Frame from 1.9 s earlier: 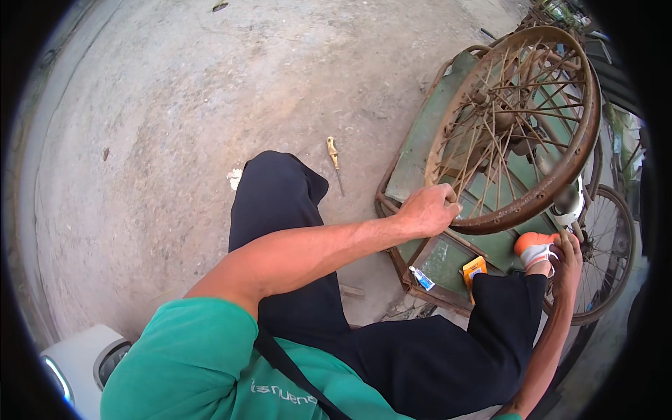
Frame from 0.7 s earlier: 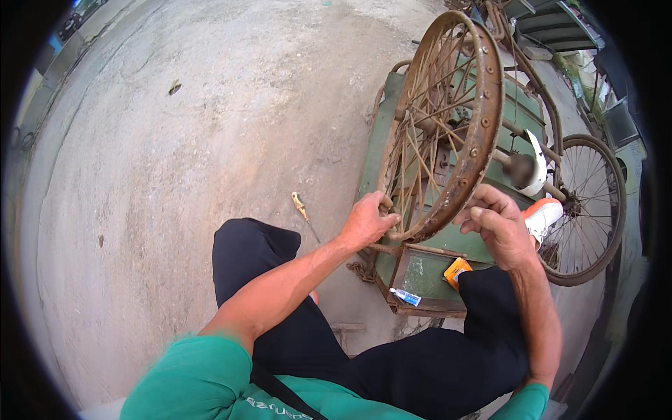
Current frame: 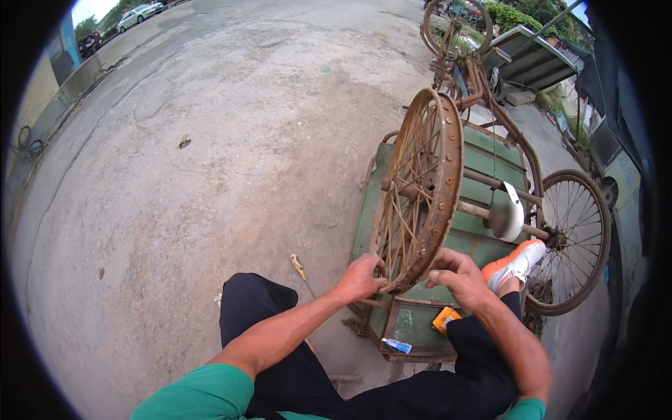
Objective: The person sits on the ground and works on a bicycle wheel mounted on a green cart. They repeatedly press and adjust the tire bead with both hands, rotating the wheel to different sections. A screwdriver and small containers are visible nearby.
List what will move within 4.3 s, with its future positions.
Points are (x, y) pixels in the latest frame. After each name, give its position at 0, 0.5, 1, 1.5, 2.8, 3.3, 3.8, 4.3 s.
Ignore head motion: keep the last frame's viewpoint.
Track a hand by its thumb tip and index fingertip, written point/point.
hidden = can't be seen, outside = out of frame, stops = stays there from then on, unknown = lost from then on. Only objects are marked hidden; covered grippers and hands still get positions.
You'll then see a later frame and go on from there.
left hand: (383, 280)/(378, 265) (387, 279)/(384, 264) (392, 266)/(397, 262) (388, 266)/(392, 265) (401, 260)/(390, 265) (402, 263)/(389, 268) (404, 260)/(390, 265) (398, 265)/(389, 270)
right hand: (431, 274)/(422, 265) (443, 252)/(431, 249) (413, 270)/(408, 269) (410, 268)/(405, 274) (408, 270)/(403, 268) (406, 274)/(401, 271) (407, 275)/(402, 267) (412, 281)/(405, 268)

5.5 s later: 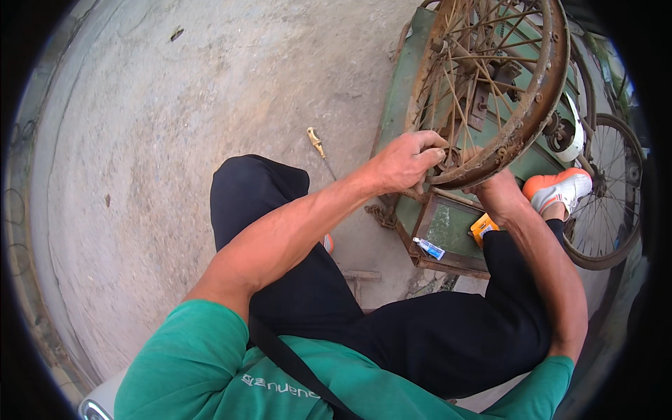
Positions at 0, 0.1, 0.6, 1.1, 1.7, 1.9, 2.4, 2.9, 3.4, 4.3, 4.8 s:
rusty spoked wheel rim: (486, 76) (486, 72) (485, 72) (482, 71) (482, 68) (482, 68) (480, 71) (486, 71) (482, 72) (482, 60) (480, 60)
small round spoke wrench: (449, 160) (450, 158) (456, 157) (464, 163) (463, 163) (462, 163) (457, 164) (455, 161) (453, 168) hidden hidden
left hand: (443, 153)/(443, 153) (444, 152)/(444, 150) (446, 151)/(445, 154) (457, 151)/(449, 161) (437, 141)/(448, 158) (438, 142)/(446, 159) (436, 147)/(441, 161) (448, 148)/(446, 159) (452, 150)/(447, 161) (450, 155)/(444, 168) (444, 156)/(442, 168)
right hand: (461, 161)/(457, 163) (464, 159)/(460, 161) (472, 169)/(470, 164) (478, 162)/(474, 159) (475, 160)/(446, 153) (477, 159)/(447, 157) (457, 163)/(455, 163) (460, 162)/(451, 155) (457, 157)/(456, 158) (458, 155)/(445, 160) (454, 147)/(458, 167)

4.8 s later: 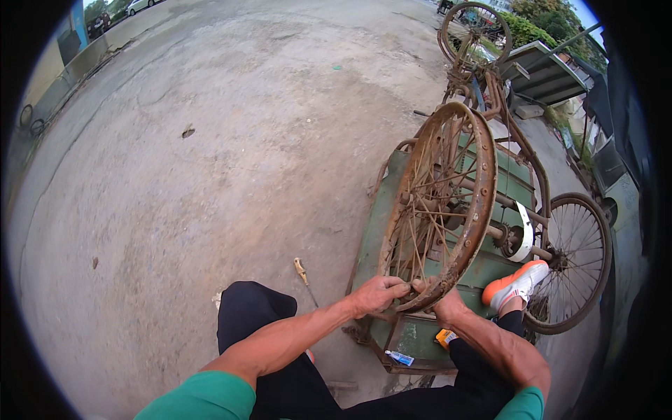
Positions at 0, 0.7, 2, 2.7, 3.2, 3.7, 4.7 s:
rusty spoked wheel rim: (438, 206) (439, 205) (442, 214) (445, 219) (442, 214) (441, 218) (436, 217)
left hand: (408, 286)/(407, 294) (406, 234)/(419, 256) (408, 224)/(424, 252) (399, 222)/(427, 245) (415, 267)/(402, 270) (403, 297)/(398, 293) (409, 291)/(406, 290)
right hand: (415, 278)/(419, 292) (416, 283)/(411, 287) (428, 282)/(424, 293) (429, 275)/(416, 271) (429, 288)/(421, 291) (417, 292)/(407, 280) (430, 284)/(413, 282)

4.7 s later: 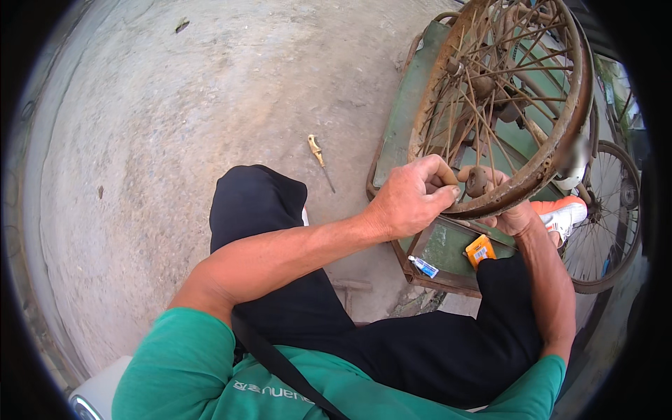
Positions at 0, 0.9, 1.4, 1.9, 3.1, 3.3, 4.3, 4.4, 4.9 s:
rusty spoked wheel rim: (500, 97) (502, 98) (519, 111) (534, 113) (498, 103) (490, 97) (488, 100) (488, 100) (494, 96)
small round spoke wrench: (477, 182) (459, 188) hidden hidden (455, 154) (454, 173) (452, 186) stops
left hand: (455, 189)/(450, 186) (457, 182)/(453, 176) (492, 153)/(492, 162) (518, 134)/(510, 150) (449, 155)/(453, 146) (444, 172)/(457, 164) (444, 186)/(453, 177) (444, 187)/(453, 176) (449, 196)/(452, 177)
right hand: (486, 186)/(459, 177) (472, 201)/(462, 186) (543, 159)/(511, 168) (545, 172)/(526, 151) (489, 215)/(487, 186) (491, 218)/(490, 192) (466, 227)/(468, 211) stops

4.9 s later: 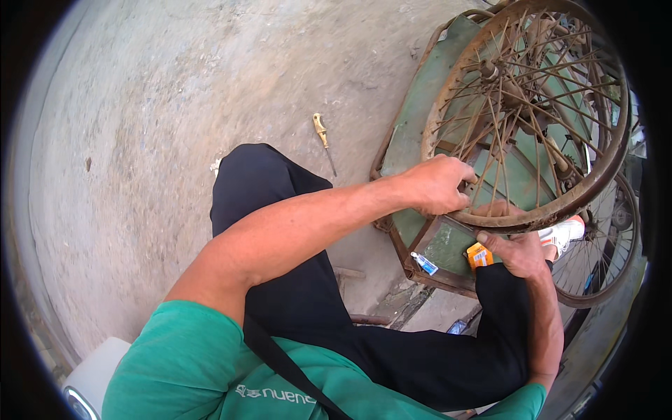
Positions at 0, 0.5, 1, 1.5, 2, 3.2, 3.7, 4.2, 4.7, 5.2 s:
small round spoke wrench: (463, 188) (468, 202) hidden hidden hidden hidden hidden hidden (463, 200) (478, 198)
left hand: (464, 202)/(467, 182) (465, 199)/(469, 186) (457, 193)/(458, 178) (461, 197)/(458, 196) (464, 187)/(461, 189) (473, 189)/(462, 196) (470, 193)/(458, 199) (477, 186)/(464, 197) (473, 179)/(462, 196) (479, 175)/(465, 196)
right hand: (478, 238)/(481, 223) (482, 199)/(473, 196) (473, 197)/(472, 195) (480, 205)/(475, 200) (466, 187)/(467, 190) (482, 199)/(479, 190) (490, 209)/(478, 192) (489, 189)/(475, 188) (477, 192)/(478, 200) (497, 183)/(484, 201)

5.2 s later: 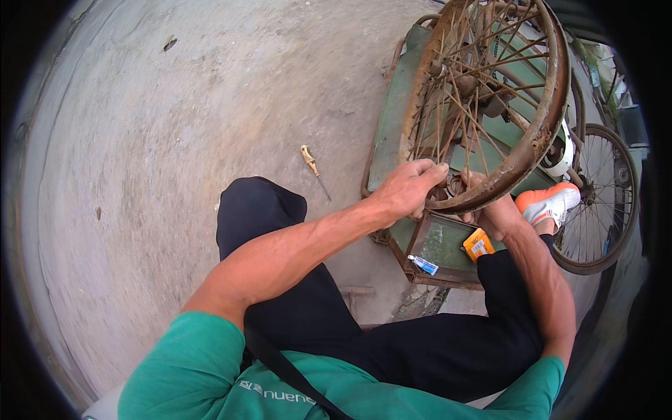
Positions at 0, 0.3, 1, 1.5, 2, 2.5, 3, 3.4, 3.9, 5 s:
small round spoke wrench: (452, 186) (449, 190) (450, 189) (440, 190) (441, 193) (442, 191) (444, 189) (442, 191) (435, 189) (432, 189)
left hand: (445, 164)/(439, 187) (444, 165)/(439, 186) (451, 177)/(444, 181) (434, 170)/(428, 155) (437, 180)/(430, 178) (439, 182)/(431, 179) (440, 177)/(430, 175) (447, 174)/(432, 182) (432, 175)/(434, 184) (440, 172)/(431, 177)
right hand: (467, 168)/(459, 188) (470, 174)/(456, 188) (452, 186)/(446, 193) (447, 172)/(446, 182) (450, 171)/(447, 181) (450, 178)/(447, 180) (450, 178)/(445, 176) (448, 182)/(444, 179) (446, 180)/(443, 176) (441, 180)/(443, 186)

